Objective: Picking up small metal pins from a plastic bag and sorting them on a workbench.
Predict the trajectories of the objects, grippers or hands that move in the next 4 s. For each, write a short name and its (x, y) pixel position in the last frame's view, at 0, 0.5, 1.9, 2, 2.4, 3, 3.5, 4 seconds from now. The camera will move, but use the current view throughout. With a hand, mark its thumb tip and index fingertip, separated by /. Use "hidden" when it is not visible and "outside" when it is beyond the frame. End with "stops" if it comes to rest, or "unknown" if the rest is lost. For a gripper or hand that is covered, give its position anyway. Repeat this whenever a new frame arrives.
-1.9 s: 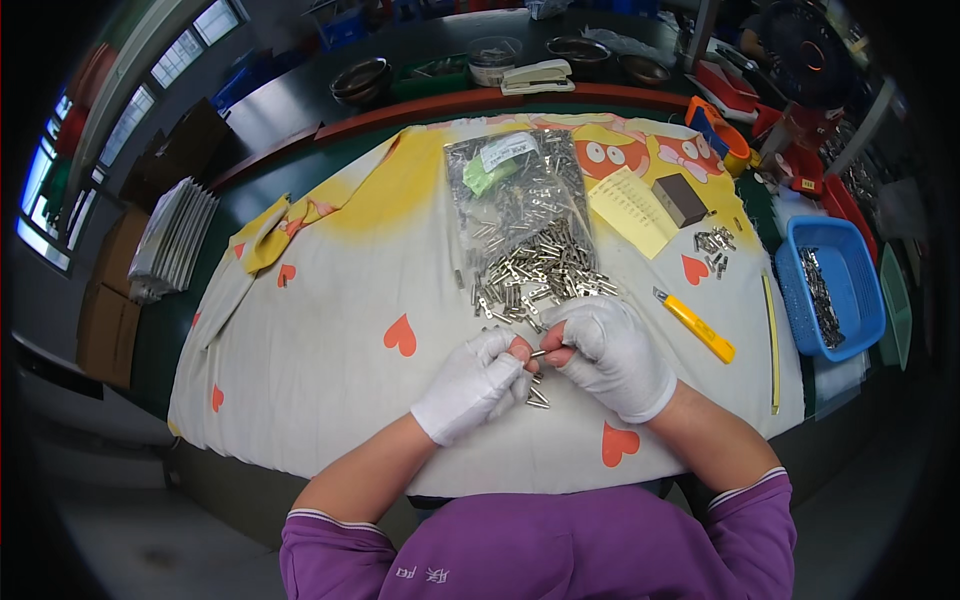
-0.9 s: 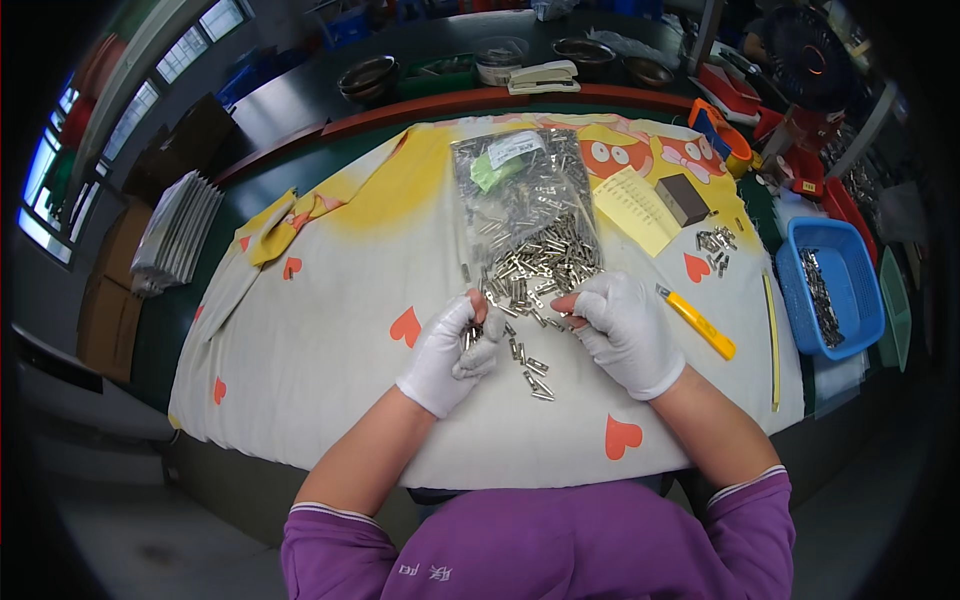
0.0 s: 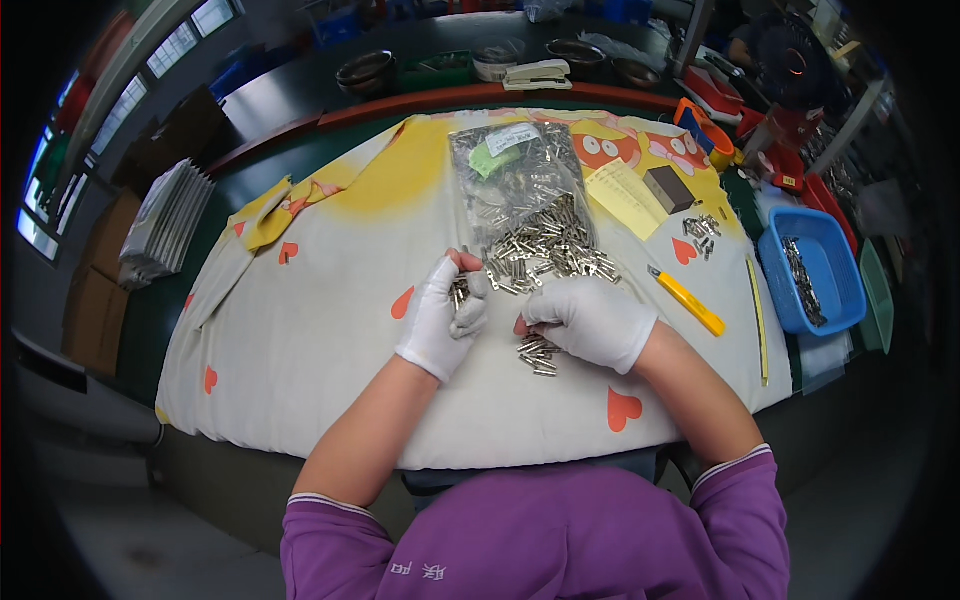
handful of small metal pins: (459, 291) (468, 306) hidden hidden hidden hidden hidden (479, 325)
small metal pin: hidden hidden (534, 310) (535, 310) (533, 312) (532, 312) (533, 312) (701, 224)
left hand: (450, 251)/(473, 265) (472, 270)/(487, 276) (526, 309)/(520, 318) (526, 309)/(521, 322) (524, 300)/(523, 329) (518, 297)/(522, 325) (519, 298)/(523, 325) (488, 291)/(505, 292)
right hand: (544, 331)/(530, 329) (552, 328)/(553, 321) (554, 313)/(560, 302) (553, 313)/(558, 303) (551, 311)/(557, 301) (550, 315)/(555, 304) (553, 317)/(560, 308) (702, 229)/(707, 228)

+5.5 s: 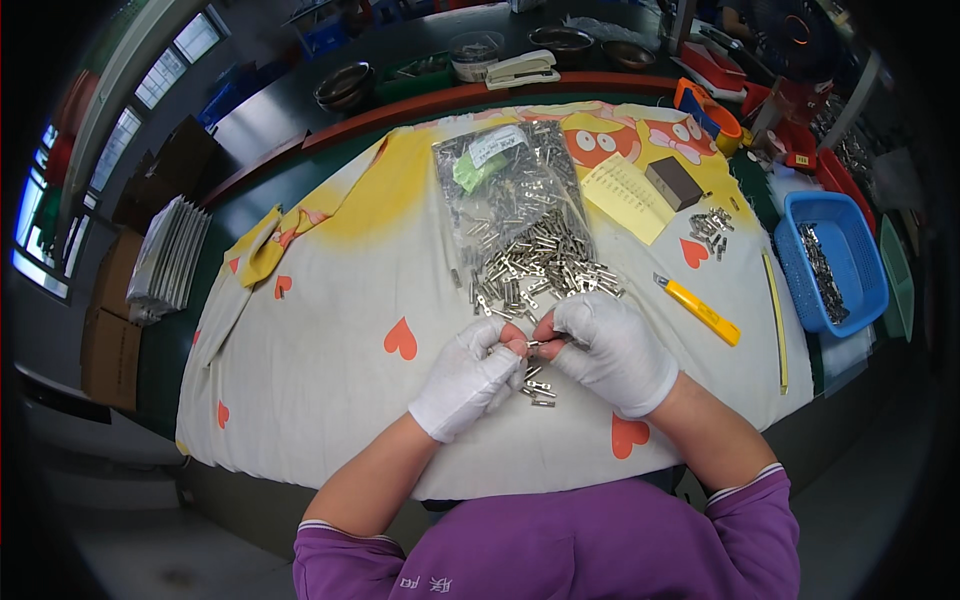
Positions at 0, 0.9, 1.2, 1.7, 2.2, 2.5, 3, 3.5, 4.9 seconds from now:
small metal pin: hidden hidden hidden hidden (530, 360) (531, 344) (529, 340) (529, 340) hidden
left hand: (522, 345)/(522, 350) (520, 330)/(524, 355) (517, 327)/(524, 356) (476, 307)/(488, 331) (495, 317)/(503, 331) (525, 346)/(519, 346) (514, 338)/(514, 343) (514, 332)/(520, 355) (524, 349)/(518, 348)

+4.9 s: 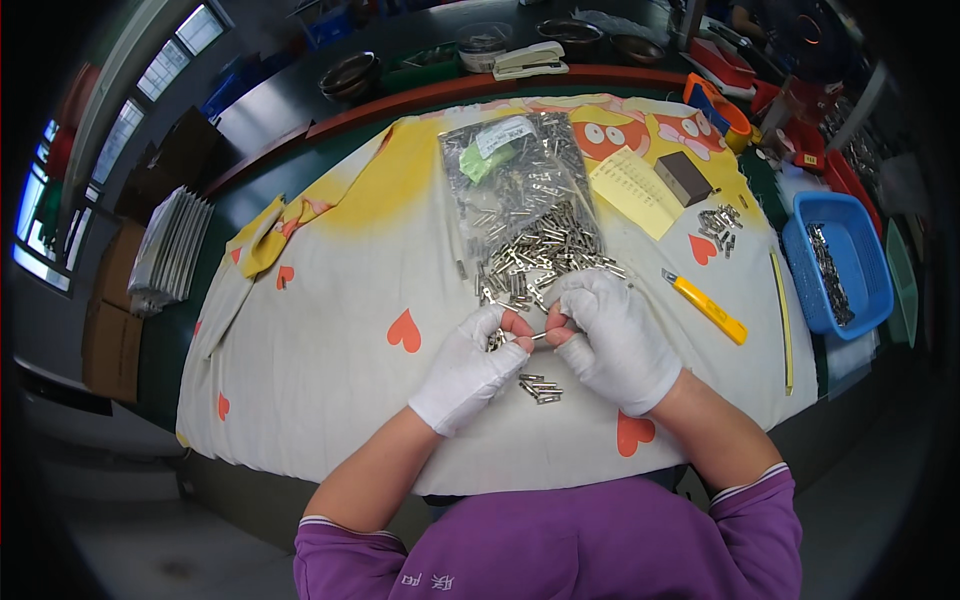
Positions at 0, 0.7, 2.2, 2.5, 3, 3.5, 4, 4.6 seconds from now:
left hand: (531, 343)/(524, 342) (531, 334)/(525, 340) (535, 349)/(527, 350) (533, 342)/(524, 347) (530, 340)/(523, 342) (521, 330)/(522, 339) (521, 330)/(526, 348) (479, 298)/(493, 322)
right hand: (564, 331)/(570, 329) (557, 339)/(564, 327) (564, 351)/(573, 341) (558, 350)/(568, 338) (557, 346)/(564, 339) (557, 337)/(563, 333) (557, 339)/(560, 331) (545, 363)/(549, 355)

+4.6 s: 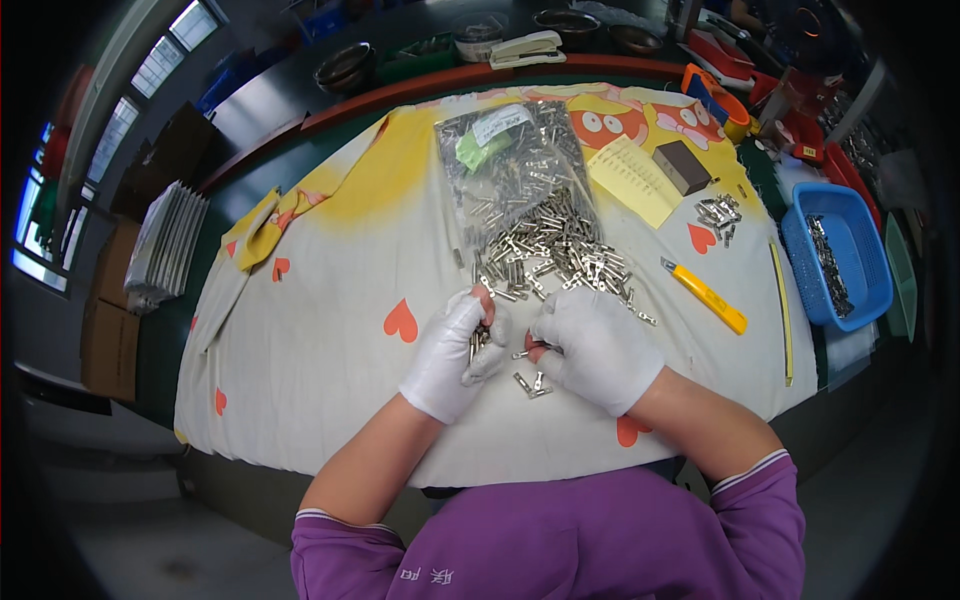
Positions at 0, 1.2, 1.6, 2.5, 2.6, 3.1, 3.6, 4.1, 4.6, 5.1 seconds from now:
handful of small metal pins: (478, 340) (490, 329) (495, 340) (507, 361) (506, 361) (503, 361) (484, 339) (497, 338) (497, 339) (502, 348)
small metal pin: (521, 354) (532, 326) (532, 321) (527, 332) (527, 331) (528, 331) hidden hidden hidden hidden
small metal pin: (538, 381) (538, 381) (538, 381) (538, 381) (538, 381) (538, 381) (537, 380) (542, 329) (538, 330) (535, 324)
left hand: (474, 288)/(489, 311) (527, 328)/(518, 326) (516, 321)/(517, 331) (519, 310)/(530, 336) (517, 311)/(531, 337) (519, 309)/(533, 335) (488, 294)/(497, 315) (534, 336)/(526, 338) (529, 339)/(524, 341) (522, 325)/(527, 343)
right hand: (543, 353)/(546, 345) (547, 330)/(550, 320) (547, 329)/(545, 312) (537, 344)/(536, 324) (539, 342)/(538, 323) (546, 339)/(533, 329) (557, 369)/(559, 357) (569, 324)/(579, 317) (551, 332)/(553, 321) (550, 328)/(551, 318)

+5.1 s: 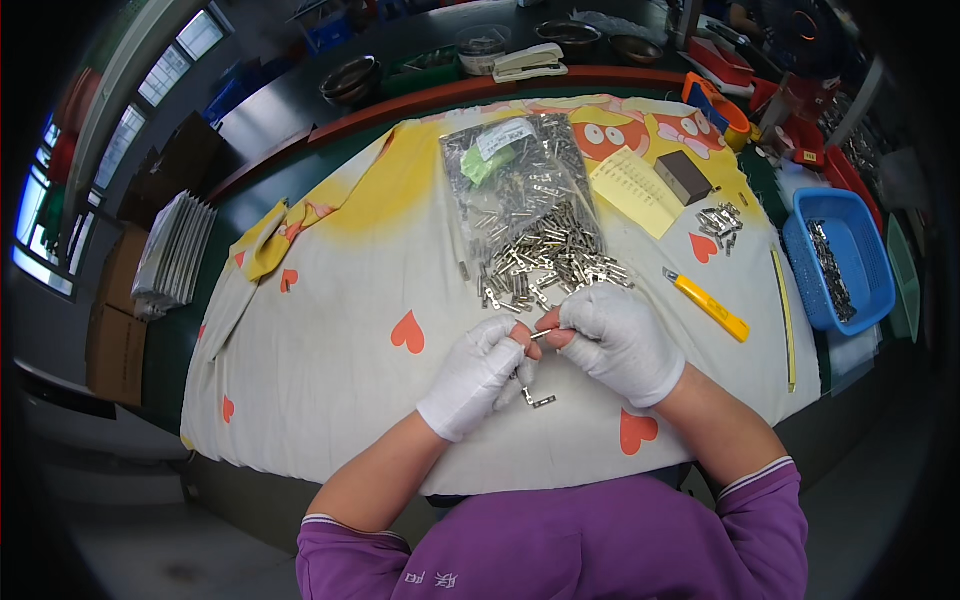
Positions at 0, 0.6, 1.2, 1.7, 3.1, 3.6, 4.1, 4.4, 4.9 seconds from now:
small metal pin: (545, 400) (545, 400) (545, 400) (540, 386) (540, 337) hidden hidden hidden hidden
small metal pin: (528, 396) (528, 396) (528, 396) (528, 396) (528, 396) (528, 396) (528, 375) (544, 344) (543, 338)
left hand: (528, 336)/(533, 353) (524, 325)/(535, 356) (501, 316)/(513, 332) (497, 309)/(505, 328) (531, 336)/(538, 354) (513, 324)/(523, 335) (492, 302)/(509, 329) (536, 337)/(528, 341) (537, 340)/(527, 342)
right hand: (555, 338)/(556, 329) (556, 339)/(558, 334) (548, 373)/(555, 348) (560, 377)/(569, 367) (555, 337)/(558, 324) (552, 350)/(559, 338) (556, 373)/(558, 368) (568, 339)/(575, 335) (567, 338)/(573, 330)

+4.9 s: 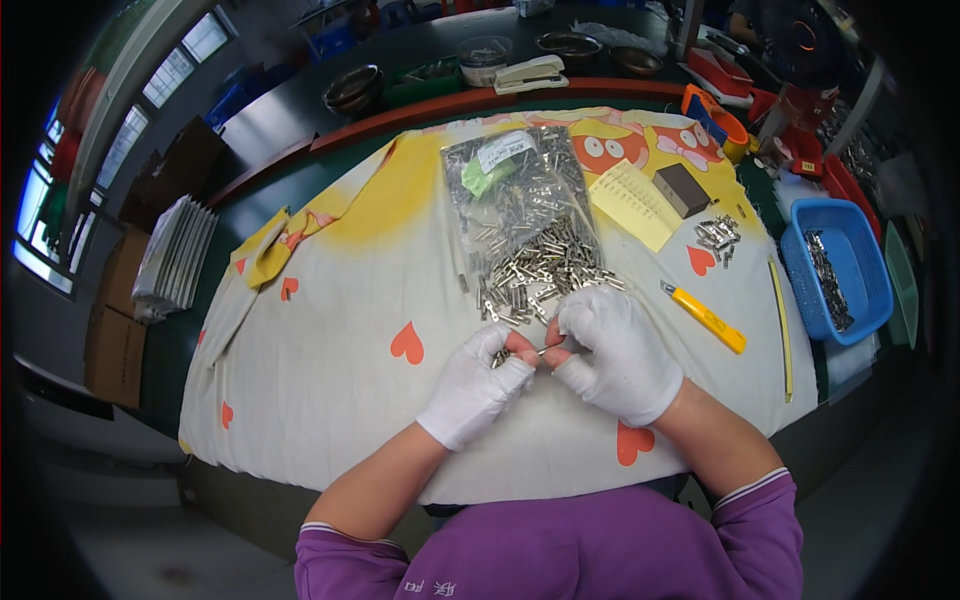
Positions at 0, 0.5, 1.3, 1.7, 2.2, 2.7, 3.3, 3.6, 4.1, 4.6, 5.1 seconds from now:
handful of small metal pins: (499, 358) (507, 370) (519, 388) (442, 326) (415, 299) (429, 303) (437, 311) (449, 321) (484, 339) (489, 348) (493, 351)
left hand: (535, 353)/(526, 354) (523, 347)/(521, 354) (532, 344)/(540, 365) (423, 280)/(442, 306) (392, 265)/(416, 271) (410, 263)/(431, 271) (425, 268)/(443, 277) (443, 280)/(461, 290) (517, 336)/(515, 339) (521, 348)/(516, 346) (524, 347)/(523, 355)
right hand: (565, 351)/(571, 343) (550, 363)/(553, 347) (552, 365)/(563, 364) (567, 319)/(565, 311) (465, 281)/(483, 286) (541, 307)/(529, 297) (573, 325)/(560, 319) (550, 353)/(552, 341) (560, 348)/(560, 337) (543, 354)/(543, 338) (545, 346)/(547, 333)

